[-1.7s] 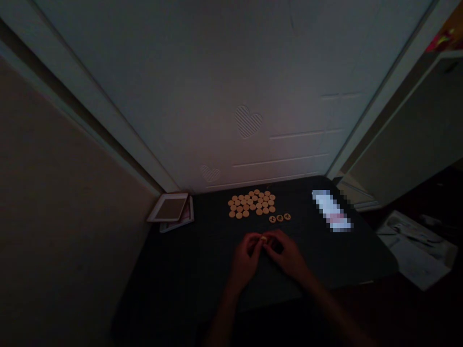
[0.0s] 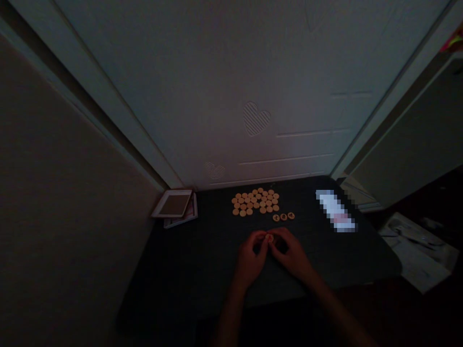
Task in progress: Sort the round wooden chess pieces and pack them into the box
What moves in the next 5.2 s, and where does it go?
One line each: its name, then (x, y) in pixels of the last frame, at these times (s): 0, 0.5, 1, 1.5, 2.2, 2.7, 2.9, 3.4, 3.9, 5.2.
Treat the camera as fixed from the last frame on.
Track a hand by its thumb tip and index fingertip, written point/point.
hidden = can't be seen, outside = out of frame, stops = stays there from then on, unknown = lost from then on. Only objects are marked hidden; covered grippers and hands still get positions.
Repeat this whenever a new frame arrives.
round wooden chess piece with red character: (270, 237) (269, 237) (268, 238) (294, 225) stops
round wooden chess piece with red character: (256, 205) (256, 205) (256, 205) (256, 205) (258, 217) (259, 226) (262, 238) (269, 233) stops
left hand: (269, 240)/(269, 235) (267, 238)/(266, 233) (265, 236)/(267, 236) (267, 240)/(269, 240) (258, 213)/(262, 201) (260, 236)/(265, 227) (261, 247)/(267, 242) (266, 240)/(271, 232) (262, 236)/(267, 230) (266, 239)/(269, 228)
right hand: (271, 243)/(267, 235) (269, 243)/(267, 233) (269, 244)/(264, 234) (296, 232)/(293, 226) (301, 226)/(299, 222) (302, 225)/(299, 222) (304, 226)/(301, 223) (276, 240)/(269, 234) (271, 238)/(265, 232) (271, 240)/(263, 234)

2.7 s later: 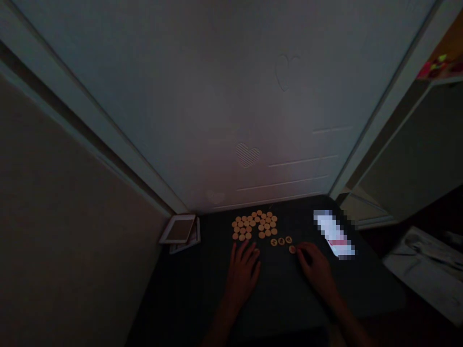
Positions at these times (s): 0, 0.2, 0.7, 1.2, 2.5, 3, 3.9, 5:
round wooden chess piece with red character: (257, 252) (260, 265) (266, 259) (263, 257) (264, 260) (263, 258) stops
left hand: (257, 263)/(262, 253) (258, 274)/(264, 269) (263, 267)/(268, 259) (259, 263)/(263, 257) (263, 266)/(266, 254) (265, 262)/(265, 253) (264, 259)/(265, 255) (264, 264)/(266, 255)
right hand: (298, 251)/(296, 247) (300, 253)/(297, 248) (272, 268)/(266, 261) (268, 265)/(262, 259) (268, 267)/(260, 261) (272, 265)/(261, 258) (267, 262)/(264, 258) (267, 260)/(266, 257)

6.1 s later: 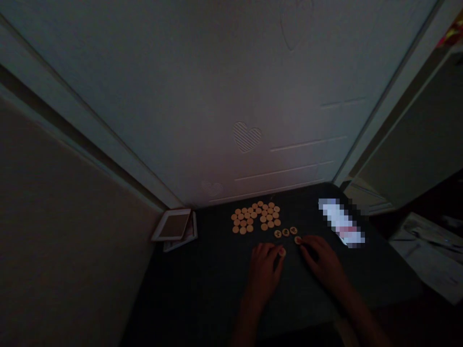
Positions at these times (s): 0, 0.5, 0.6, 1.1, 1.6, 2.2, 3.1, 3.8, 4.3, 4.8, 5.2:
round wooden chess piece with red character: (282, 253) (291, 243) stops
round wooden chess piece with red character: (254, 215) (254, 215) (254, 215) (254, 215) (254, 215) hidden hidden (266, 255) (262, 249) (261, 248) (266, 254)
left hand: (281, 257)/(284, 249) (288, 252)/(291, 242) (290, 253)/(293, 243) (287, 252)/(292, 242) (287, 252)/(291, 242) (261, 234)/(267, 220) (268, 262)/(271, 258) (266, 260)/(270, 254) (259, 255)/(264, 249) (261, 254)/(264, 244) (267, 260)/(267, 249)
right hand: (303, 249)/(299, 241) (302, 251)/(297, 241) (302, 251)/(297, 241) (302, 250)/(298, 241) (304, 250)/(299, 241) (306, 247)/(301, 241) (279, 264)/(272, 257) (288, 257)/(283, 250) stops

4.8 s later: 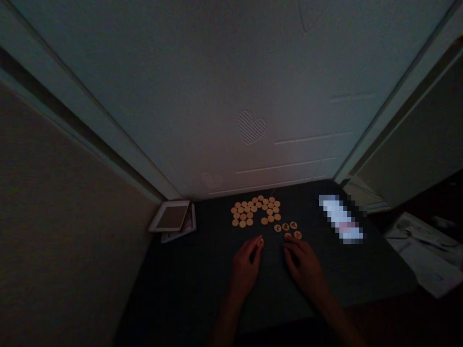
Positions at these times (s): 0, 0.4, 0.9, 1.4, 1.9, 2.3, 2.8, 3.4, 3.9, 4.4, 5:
round wooden chess piece with red character: (260, 241) (266, 248) (270, 250) (275, 247) (279, 240) (276, 240) (278, 237) stops
left hand: (261, 247)/(264, 238) (266, 253)/(267, 243) (270, 257)/(272, 246) (274, 252)/(277, 242) (277, 247)/(278, 238) (277, 247)/(276, 237) (275, 247)/(281, 238) (275, 247)/(282, 237) (275, 246)/(280, 236) (277, 248)/(283, 238) (278, 249)/(284, 239)
right hand: (288, 253)/(283, 246) (288, 252)/(283, 246) (297, 249)/(291, 244) (293, 249)/(289, 236) (293, 248)/(289, 236) (295, 249)/(290, 236) (294, 249)/(289, 236) (294, 249)/(290, 236) (299, 244)/(298, 234) (295, 249)/(290, 237) (294, 248)/(290, 235)

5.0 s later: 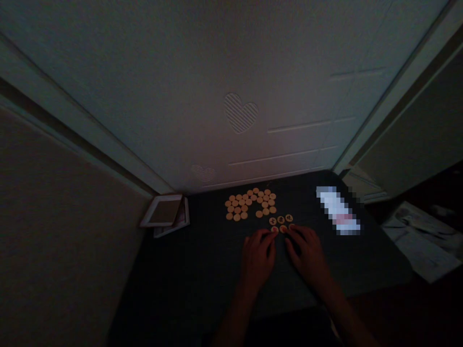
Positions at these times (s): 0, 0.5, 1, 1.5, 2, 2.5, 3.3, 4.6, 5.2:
round wooden chess piece with red character: (245, 208) (245, 208) (245, 208) (245, 208) (245, 208) (247, 207) (252, 204) (254, 218) (255, 221)
left hand: (272, 243)/(279, 232) (272, 243)/(279, 232) (272, 244)/(279, 232) (271, 243)/(278, 232) (262, 231)/(264, 222) (251, 216)/(256, 206) (255, 208)/(255, 206) (257, 224)/(256, 216) (256, 221)/(257, 226)
right hand: (289, 242)/(284, 229) (288, 241)/(284, 228) (289, 241)/(285, 228) (289, 241)/(284, 228) (292, 239)/(289, 229) (294, 239)/(291, 229) (296, 239)/(292, 229) (261, 227)/(252, 221) (259, 227)/(252, 223)

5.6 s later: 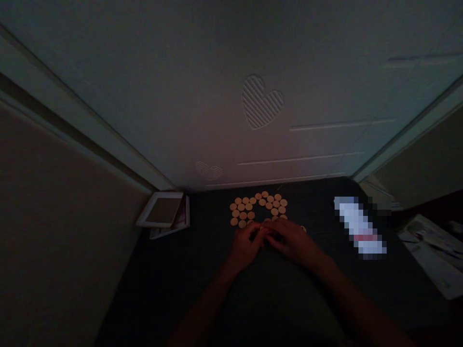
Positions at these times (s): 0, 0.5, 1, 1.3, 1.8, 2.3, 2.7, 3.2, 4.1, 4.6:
round wooden chess piece with red character: (265, 231) (266, 231) (265, 229) (264, 228) (266, 232) (272, 237) (273, 236) (274, 232) stops
left hand: (266, 230)/(268, 234) (267, 230)/(271, 235) (268, 232)/(270, 231) (267, 230)/(267, 232) (269, 233)/(272, 227) (276, 243)/(280, 233) (275, 240)/(278, 238) (273, 239)/(279, 229) (267, 228)/(271, 221) (266, 226)/(268, 221)
right hand: (268, 238)/(260, 229) (269, 238)/(262, 229) (272, 237)/(262, 225) (278, 233)/(265, 224) (295, 212)/(287, 206) (295, 213)/(287, 207) (294, 213)/(287, 207) (292, 214)/(284, 208) (292, 215)/(284, 209) (288, 218)/(281, 211)

